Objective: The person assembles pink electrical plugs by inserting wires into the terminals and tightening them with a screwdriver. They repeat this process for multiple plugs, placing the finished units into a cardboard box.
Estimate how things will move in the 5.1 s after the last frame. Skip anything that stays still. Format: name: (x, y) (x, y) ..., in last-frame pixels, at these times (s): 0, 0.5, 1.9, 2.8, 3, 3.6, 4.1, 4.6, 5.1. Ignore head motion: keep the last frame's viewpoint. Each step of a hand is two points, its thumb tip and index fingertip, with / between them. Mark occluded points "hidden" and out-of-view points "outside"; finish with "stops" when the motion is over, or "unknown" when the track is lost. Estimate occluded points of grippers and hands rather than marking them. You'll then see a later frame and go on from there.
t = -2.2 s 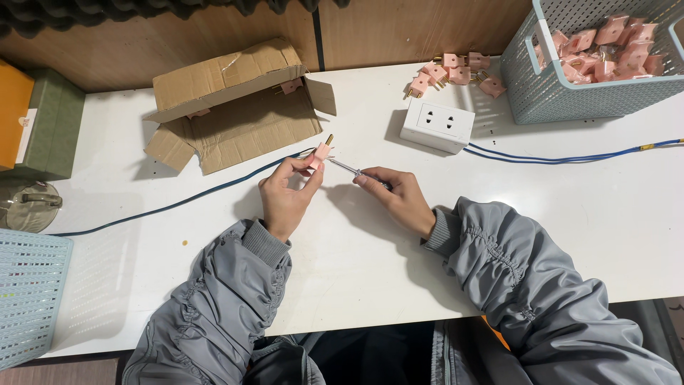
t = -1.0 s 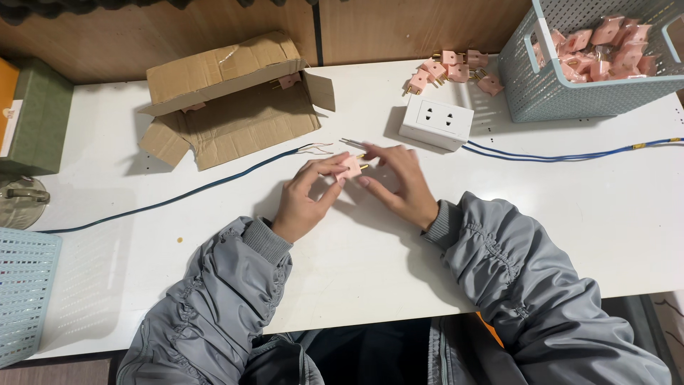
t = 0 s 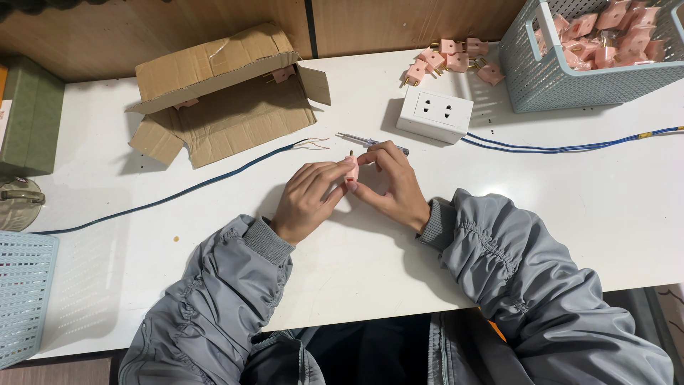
pink two-pin plug: (352, 169) (344, 164) (338, 164) (355, 172) (358, 173) (362, 175) (357, 174) stops
left hand: (351, 179)/(355, 165) (342, 179)/(337, 150) (343, 174)/(341, 156) (354, 198)/(351, 167) (357, 191)/(352, 160) (352, 185)/(348, 158) (354, 188)/(348, 162) (353, 185)/(346, 159) (351, 187)/(348, 169)
right hand: (347, 185)/(357, 163) (356, 173)/(358, 147) (402, 163)/(396, 154) (358, 182)/(355, 164) (359, 178)/(352, 174) (370, 171)/(351, 167) (363, 183)/(358, 153) (362, 184)/(361, 157) (367, 175)/(359, 186)

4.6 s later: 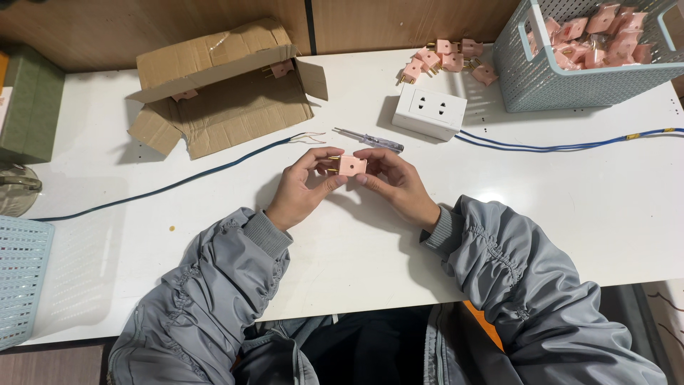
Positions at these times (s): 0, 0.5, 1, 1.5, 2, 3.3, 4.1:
right hand: (357, 179)/(356, 153) (362, 170)/(354, 181) (365, 169)/(360, 191) (357, 180)/(354, 164) stops

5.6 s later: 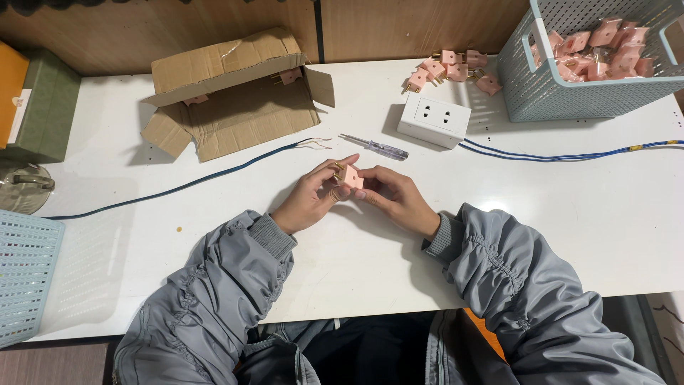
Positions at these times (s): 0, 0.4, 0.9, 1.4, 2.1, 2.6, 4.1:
left hand: (354, 190)/(358, 181) (350, 189)/(356, 164) (349, 187)/(351, 165) (351, 191)/(353, 164) (353, 194)/(353, 168) (351, 193)/(341, 168) (353, 191)/(353, 162)
right hand: (355, 194)/(351, 176) (355, 197)/(355, 177) (363, 183)/(355, 179) stops

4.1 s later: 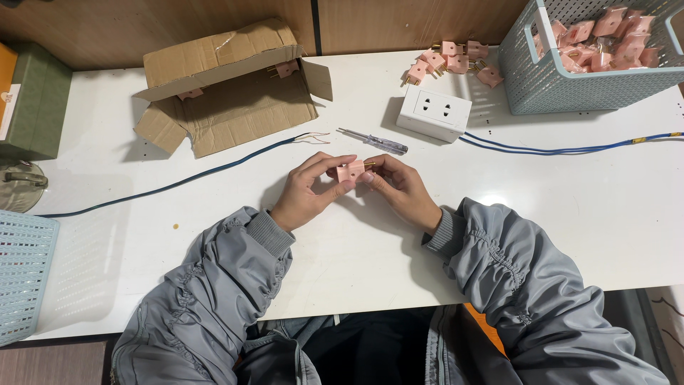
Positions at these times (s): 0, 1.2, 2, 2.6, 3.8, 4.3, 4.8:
pink two-pin plug: (352, 171) (324, 149) (355, 166) (356, 165) (357, 169) (357, 168) (293, 122)
left hand: (351, 187)/(352, 157) (331, 157)/(320, 129) (352, 185)/(346, 155) (342, 171)/(337, 157) (349, 178)/(338, 161) (351, 179)/(339, 153) (290, 131)/(280, 117)
right hand: (361, 175)/(356, 167) (364, 175)/(359, 156) (364, 175)/(366, 154) (363, 178)/(367, 155) (359, 184)/(365, 163) (362, 185)/(368, 166) (363, 179)/(365, 159)

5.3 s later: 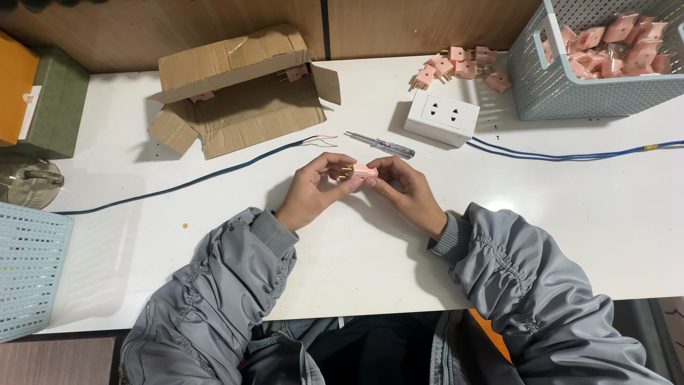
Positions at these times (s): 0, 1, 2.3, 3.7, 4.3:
pink two-pin plug: (362, 172) (330, 151) (348, 167) (358, 175) (367, 166)
left hand: (359, 186)/(354, 161) (333, 155)/(333, 143) (353, 173)/(351, 159) (360, 184)/(356, 167) (312, 150)/(330, 188)
right hand: (365, 182)/(366, 166) (437, 135)/(407, 133) (383, 168)/(390, 158) (367, 184)/(369, 175) (379, 172)/(381, 167)

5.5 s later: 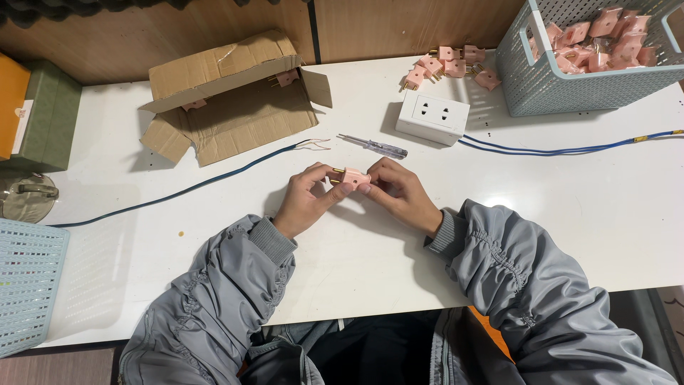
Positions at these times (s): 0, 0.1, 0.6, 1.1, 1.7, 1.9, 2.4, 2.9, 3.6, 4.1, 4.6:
pink two-pin plug: (355, 179) (355, 180) (355, 180) (353, 183) (341, 173) (340, 174) (354, 180) (357, 179) (360, 185) (349, 167) (306, 141)
left hand: (348, 187)/(345, 184) (349, 187)/(345, 184) (349, 186)/(345, 182) (356, 199)/(352, 170) (346, 187)/(327, 172) (347, 186)/(332, 169) (357, 199)/(352, 169) (361, 209)/(353, 159) (355, 197)/(353, 182) (344, 178)/(335, 165) (310, 152)/(308, 145)
right hand: (362, 188)/(365, 192) (363, 186)/(366, 196) (367, 180)/(361, 183) (363, 184)/(358, 189) (373, 174)/(380, 186) (382, 162)/(385, 199) (362, 190)/(358, 172) (366, 184)/(365, 173) (365, 191)/(368, 178) (363, 184)/(365, 150) (373, 168)/(374, 152)

